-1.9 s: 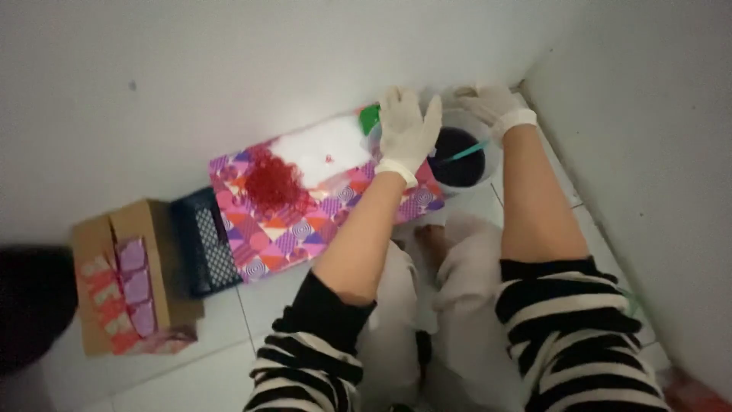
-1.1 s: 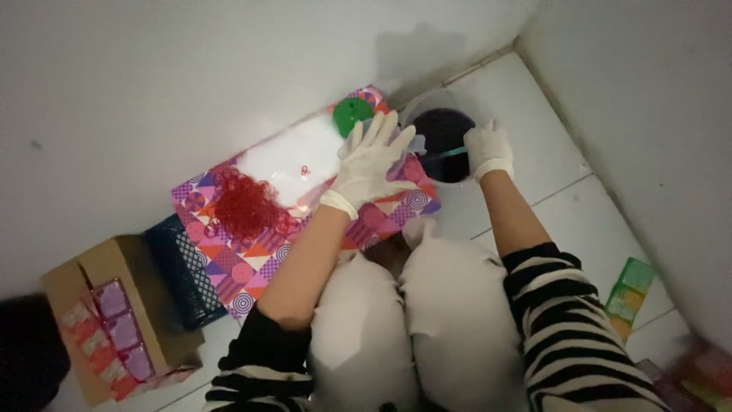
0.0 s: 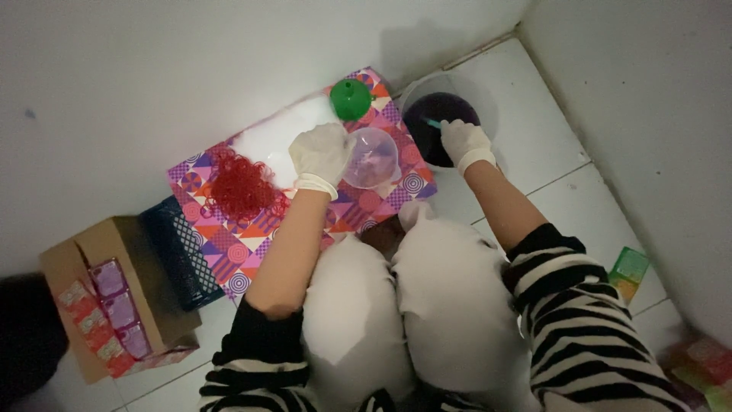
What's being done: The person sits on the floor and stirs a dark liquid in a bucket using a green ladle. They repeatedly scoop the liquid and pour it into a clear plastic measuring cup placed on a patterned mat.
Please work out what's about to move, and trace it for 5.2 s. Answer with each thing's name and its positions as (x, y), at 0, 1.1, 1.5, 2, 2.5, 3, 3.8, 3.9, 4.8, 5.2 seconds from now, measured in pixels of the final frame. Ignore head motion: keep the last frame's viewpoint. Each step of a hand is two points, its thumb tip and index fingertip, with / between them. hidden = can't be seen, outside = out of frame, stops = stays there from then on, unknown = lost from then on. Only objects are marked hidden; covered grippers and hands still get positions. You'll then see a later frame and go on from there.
teal green ladle: (432, 124) (434, 140) (440, 143) (448, 146) (443, 125) (438, 128) (439, 124) (437, 125) (452, 120) (438, 122)
clear plastic measuring cup: (371, 158) (378, 155) (374, 154) (372, 151) (382, 137) (384, 143) stops
left hand: (354, 137)/(338, 147) (362, 150)/(357, 136) (358, 146)/(351, 158) (342, 180)/(347, 167) (351, 174)/(357, 157) (351, 180)/(356, 170) stops
right hand: (461, 144)/(450, 134) (444, 149)/(440, 147) (454, 152)/(454, 158) (457, 123)/(455, 130) (442, 123)/(439, 118) (431, 130)/(431, 130) (430, 125)/(432, 116) (429, 125)/(429, 120) (450, 118)/(449, 114) (431, 127)/(431, 121)

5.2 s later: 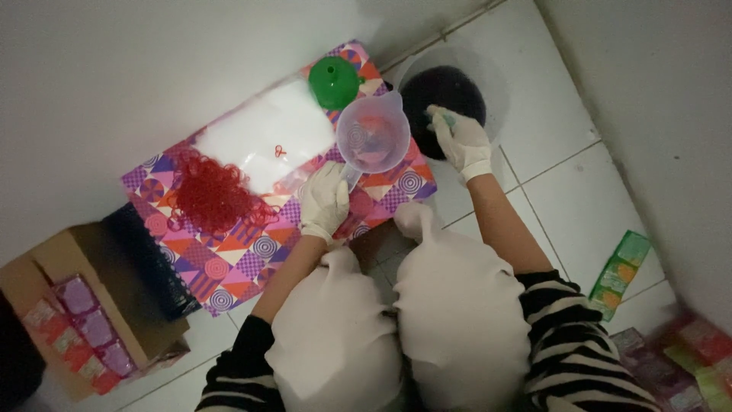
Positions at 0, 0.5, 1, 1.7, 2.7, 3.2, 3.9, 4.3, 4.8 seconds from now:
teal green ladle: (443, 118) (465, 110) (450, 118) (467, 111) (464, 110) (445, 116) (454, 119) (443, 125) (456, 124)
right hand: (432, 118)/(432, 108) (459, 102)/(457, 116) (439, 112)/(434, 103) (460, 103)/(459, 102) (461, 104)/(450, 118) (435, 108)/(435, 105) (447, 104)/(447, 128) (429, 114)/(433, 119) (444, 113)/(442, 134)

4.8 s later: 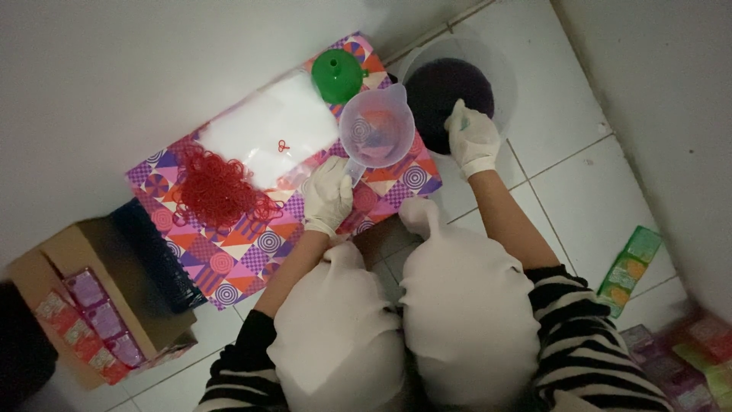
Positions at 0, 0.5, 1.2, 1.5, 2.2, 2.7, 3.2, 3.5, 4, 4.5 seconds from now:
teal green ladle: (463, 119) (456, 118) (465, 119) (445, 108) (456, 101) (467, 122) (444, 126) (461, 128) (436, 105) (445, 103)
right hand: (451, 107)/(449, 129) (444, 105)/(445, 102) (455, 103)/(457, 116) (435, 116)/(439, 107) (449, 114)/(455, 98) (462, 127)/(463, 118) (448, 137)/(442, 126) (475, 136)/(473, 133) (450, 120)/(446, 128) (478, 129)/(478, 136)

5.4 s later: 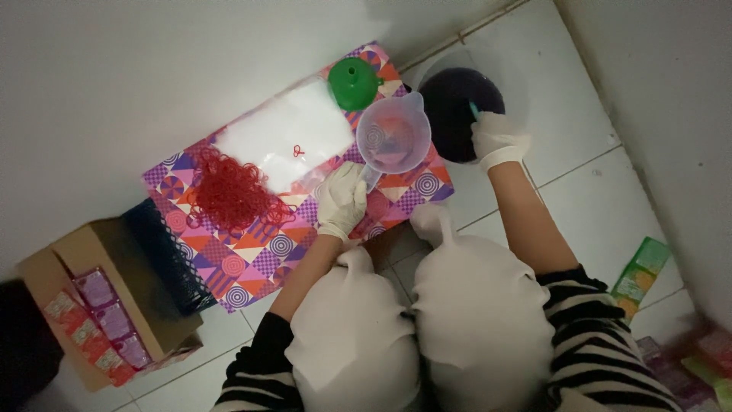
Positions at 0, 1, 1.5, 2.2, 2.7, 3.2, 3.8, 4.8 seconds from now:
teal green ladle: (474, 110) (449, 119) (479, 130) (468, 140) (454, 122) (456, 125) (458, 128) (472, 114)
clear plastic measuring cup: (393, 134) (397, 135) (395, 134) (395, 134) (394, 135) (393, 137) (394, 136) (406, 182)
left hand: (361, 183)/(364, 171) (359, 186)/(367, 179) (360, 183)/(365, 172) (360, 184)/(367, 173) (360, 184)/(366, 172) (359, 186)/(365, 173) (359, 186)/(366, 177) (382, 166)/(349, 171)
right hand: (473, 124)/(476, 125) (453, 129)/(458, 139) (488, 132)/(490, 135) (470, 144)/(469, 139) (455, 131)/(468, 104) (486, 135)/(486, 142) (470, 131)/(473, 132) (495, 126)/(503, 120)

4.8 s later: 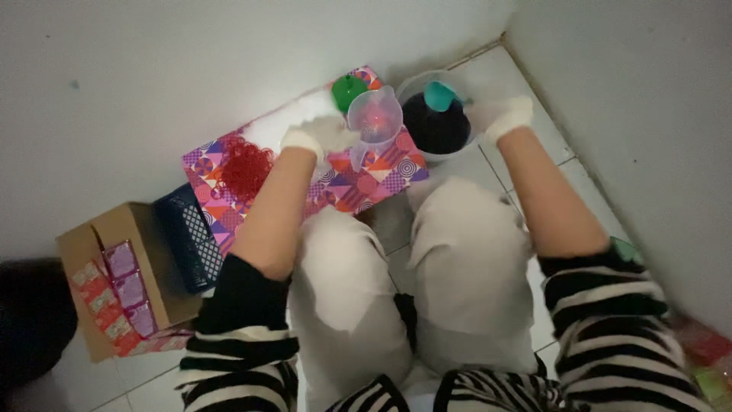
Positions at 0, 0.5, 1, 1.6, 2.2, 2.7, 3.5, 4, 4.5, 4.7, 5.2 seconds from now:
teal green ladle: (448, 97) (445, 125) (457, 123) (465, 109) (448, 91) (467, 118) (441, 122) (471, 93) (480, 104) (469, 112) (436, 99)
clear plastic measuring cup: (375, 117) (375, 117) (375, 117) (375, 117) (384, 103) (386, 98) (386, 94) (379, 98) (394, 74) (391, 79) (396, 81)
left hand: (370, 133)/(343, 143) (371, 154)/(358, 151) (377, 158)/(364, 160) (377, 160)/(369, 142) (382, 156)/(366, 147) (378, 155)/(369, 154) (377, 152)/(371, 142) (390, 159)/(379, 118) (383, 167)/(388, 119) (385, 173)/(386, 121) (389, 167)/(386, 130)
right hand: (466, 107)/(475, 104) (470, 130)/(480, 138) (476, 122)/(486, 132) (487, 111)/(494, 120) (470, 110)/(473, 126) (495, 117)/(494, 126) (467, 127)/(467, 131) (480, 121)/(484, 111) (483, 147)/(481, 154) (472, 140)/(473, 150) (441, 133)/(441, 135)

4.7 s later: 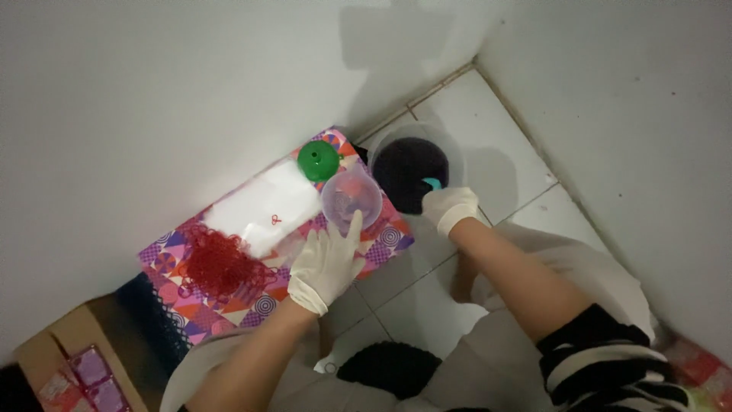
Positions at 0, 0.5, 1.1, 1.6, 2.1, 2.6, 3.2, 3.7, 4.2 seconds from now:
teal green ladle: (435, 184) (401, 180) (441, 176) (399, 184) (442, 161) (405, 193) (438, 161) (430, 199) (412, 175)
left hand: (361, 265)/(355, 215) (365, 257)/(356, 219) (364, 256)/(361, 222) (358, 244)/(350, 223) (351, 247)/(349, 223) (357, 244)/(352, 220) stops
right hand: (442, 211)/(445, 220) (411, 212)/(412, 211) (439, 193)/(453, 209) (415, 208)/(415, 201) (449, 198)/(452, 196) (413, 212)/(422, 212) (462, 203)/(456, 198) (433, 198)/(442, 196) (430, 180)/(434, 182)

